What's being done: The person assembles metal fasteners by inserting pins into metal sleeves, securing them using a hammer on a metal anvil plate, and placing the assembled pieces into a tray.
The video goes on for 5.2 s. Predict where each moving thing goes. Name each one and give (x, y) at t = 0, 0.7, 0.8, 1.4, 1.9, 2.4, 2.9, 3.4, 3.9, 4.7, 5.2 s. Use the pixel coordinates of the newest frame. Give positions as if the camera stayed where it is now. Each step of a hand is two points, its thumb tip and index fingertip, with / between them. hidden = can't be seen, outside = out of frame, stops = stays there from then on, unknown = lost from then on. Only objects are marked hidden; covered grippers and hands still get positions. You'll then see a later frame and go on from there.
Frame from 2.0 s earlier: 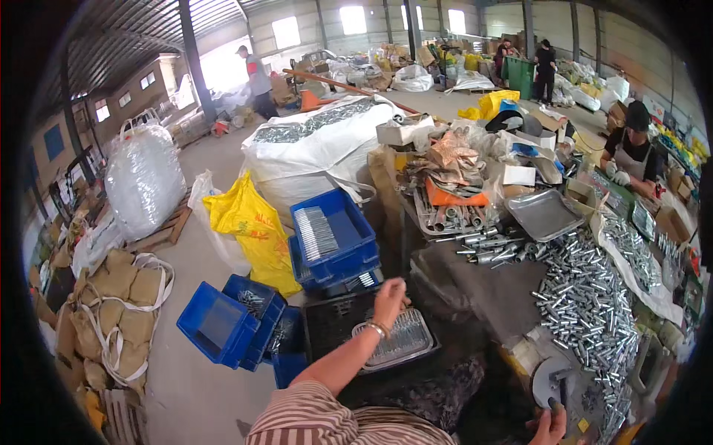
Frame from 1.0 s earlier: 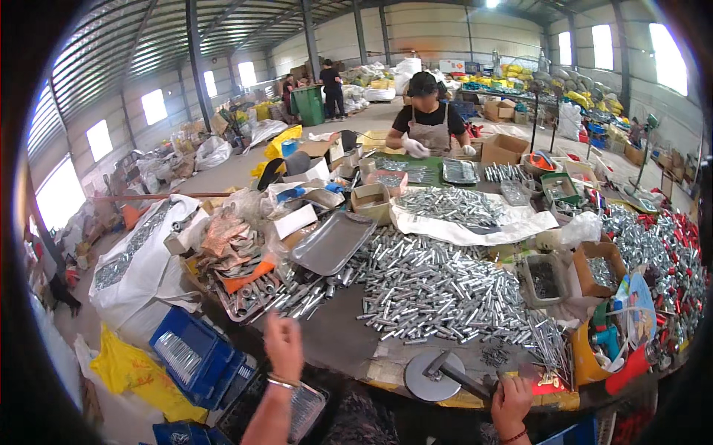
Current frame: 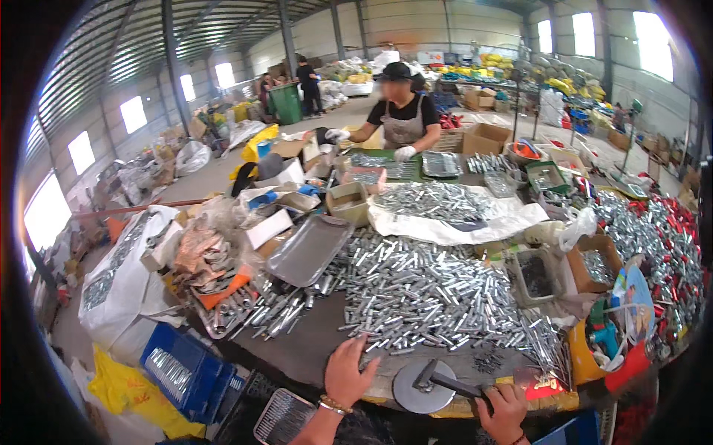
left hand: (379, 360)/(364, 337) (375, 360)/(371, 348) (375, 360)/(371, 349) (376, 361)/(373, 349) (276, 322)/(252, 305) (262, 316)/(265, 305) (398, 325)/(377, 290) (396, 318)/(373, 283) (396, 319)/(376, 287) (397, 318)/(374, 294) (397, 321)/(381, 305)

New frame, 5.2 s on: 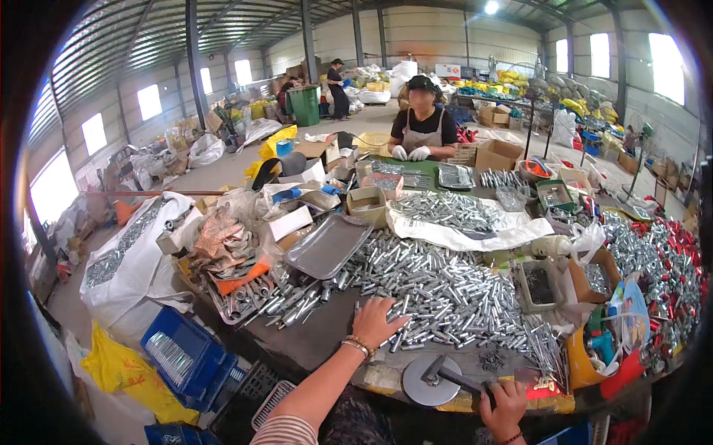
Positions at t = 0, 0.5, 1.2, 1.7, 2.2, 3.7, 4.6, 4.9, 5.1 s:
left hand: (407, 319)/(393, 303) (397, 337)/(390, 327) (322, 310)/(323, 302) outside (244, 406)/(226, 404) (353, 333)/(357, 326) (348, 331)/(346, 326) (334, 326)/(334, 322) (333, 329)/(334, 323)
right hand: (483, 397)/(491, 389) (485, 397)/(492, 390) (501, 379)/(508, 368) (499, 373)/(509, 362) (498, 381)/(505, 369) (491, 391)/(499, 382) (479, 400)/(488, 391) (476, 395)/(486, 384) (475, 396)/(485, 385)

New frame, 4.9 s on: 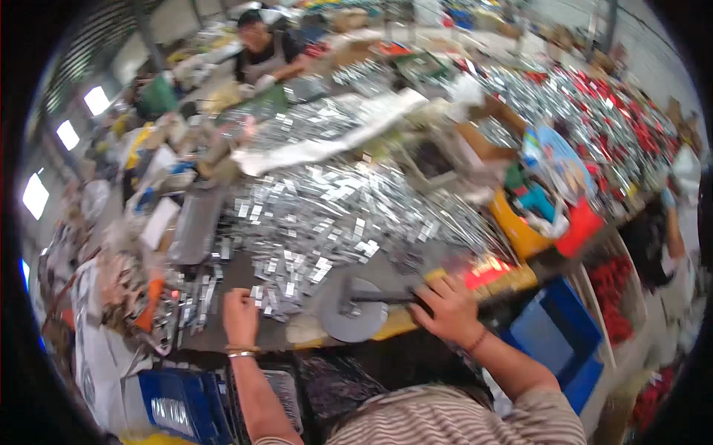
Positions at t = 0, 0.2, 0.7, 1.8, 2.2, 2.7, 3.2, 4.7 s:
left hand: (248, 301)/(247, 296) (249, 303)/(247, 297) (242, 309)/(239, 299) (262, 304)/(258, 298) (263, 305)/(259, 298) (265, 306)/(260, 298) (257, 307)/(254, 300) (264, 306)/(259, 296)
right hand: (414, 307)/(418, 292) (414, 309)/(419, 293) (472, 245)/(482, 229) (456, 244)/(464, 230) (453, 250)/(459, 234) (473, 277)/(479, 259) (493, 250)/(498, 243) (476, 266)/(477, 256)

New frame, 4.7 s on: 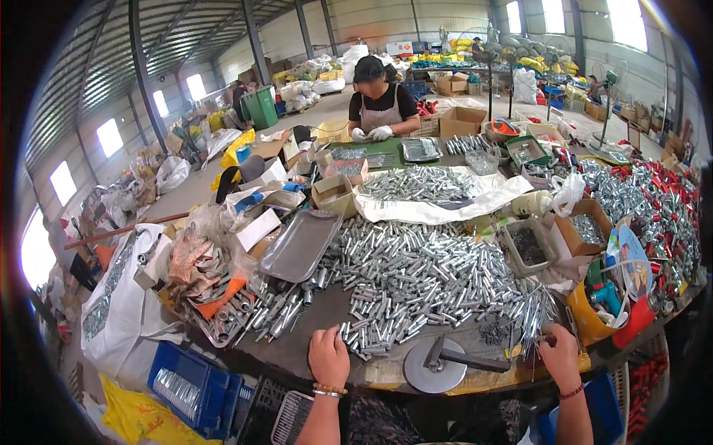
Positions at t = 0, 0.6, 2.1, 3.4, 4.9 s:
silver metal sleeve: hidden (336, 332) (419, 379) (421, 382) (422, 376)
thin metal rod: (539, 339) (517, 357) (440, 377) (450, 379) (433, 377)
left hand: (339, 339)/(337, 329) (331, 337)/(327, 327) (418, 384)/(417, 377) stops
right hand: (543, 345)/(546, 336) (516, 362)/(519, 352) (451, 381)/(450, 377) (494, 344)/(495, 339) (440, 378)/(440, 374)

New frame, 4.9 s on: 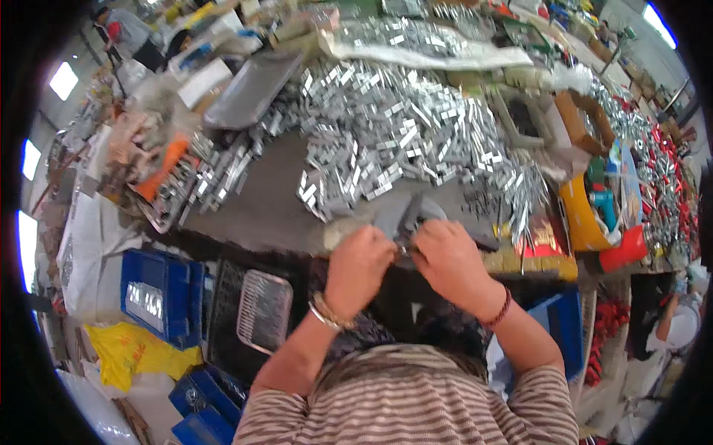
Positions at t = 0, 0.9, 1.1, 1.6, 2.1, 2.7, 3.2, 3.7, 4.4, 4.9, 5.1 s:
hammer with dark handle: (432, 220) (444, 244) (435, 261) (438, 254) (436, 255) (445, 235) stops
silver metal sleeve: (397, 249) (399, 253) (398, 254) (399, 254) (399, 254) (400, 260) (392, 260) (295, 293) hidden hidden hidden
thin metal rod: (410, 251) (427, 254) (442, 252) (423, 256) (433, 253) (423, 269) (404, 292) (320, 314) hidden hidden hidden
left hand: (389, 255)/(391, 251) (392, 258)/(392, 250) (390, 260)/(392, 251) (391, 258)/(391, 250) (391, 261)/(390, 253) (390, 261)/(392, 249) (393, 277)/(375, 249) (306, 303)/(289, 293) (271, 288)/(260, 286) (247, 313)/(239, 316) (221, 366)/(219, 372)
right hand: (419, 254)/(419, 249) (462, 265)/(457, 247) (460, 284)/(448, 270) (460, 282)/(449, 268) (459, 282)/(444, 264) (438, 282)/(444, 271) (405, 313)/(407, 302) (389, 325)/(380, 295) (405, 314)/(403, 293) (400, 304)/(394, 289) (397, 302)/(392, 287)

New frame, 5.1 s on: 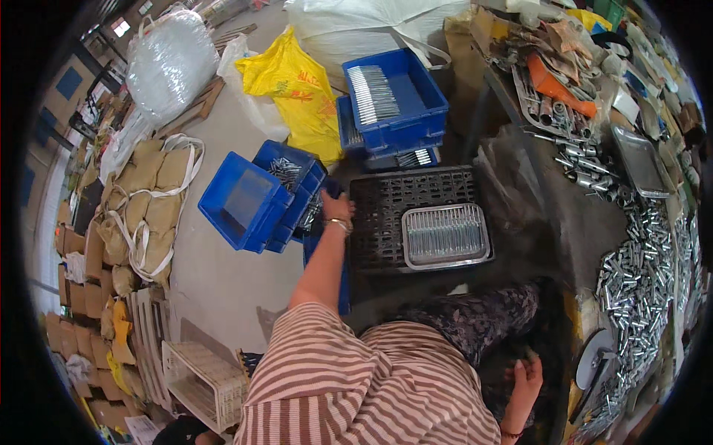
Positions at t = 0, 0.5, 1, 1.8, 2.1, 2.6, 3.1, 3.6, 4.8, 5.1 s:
silver metal sleeve: hidden hidden hidden (591, 280) (590, 276) (574, 349) (574, 348) (586, 349) (337, 216) (344, 216)
thin metal rod: (572, 436) (572, 436) (572, 436) (572, 436) (572, 436) (568, 430) (576, 419) (568, 405) (522, 363) (515, 360)
left hand: (343, 195)/(331, 192) (375, 221)/(361, 197) (457, 295)/(469, 273) (586, 285)/(597, 274) (584, 281)/(591, 276) (569, 348)/(576, 341) (571, 350)/(577, 342) (570, 353)/(574, 350) (339, 216)/(326, 211) (329, 216)/(316, 209)
right hand: (519, 362)/(525, 350) (511, 365)/(518, 354) (495, 359)/(504, 348) (510, 392)/(520, 382) (551, 422)/(564, 417) (550, 439)/(557, 436) (557, 430)/(560, 429) (565, 400)/(571, 398) (520, 371)/(521, 367) (515, 364)/(519, 357)

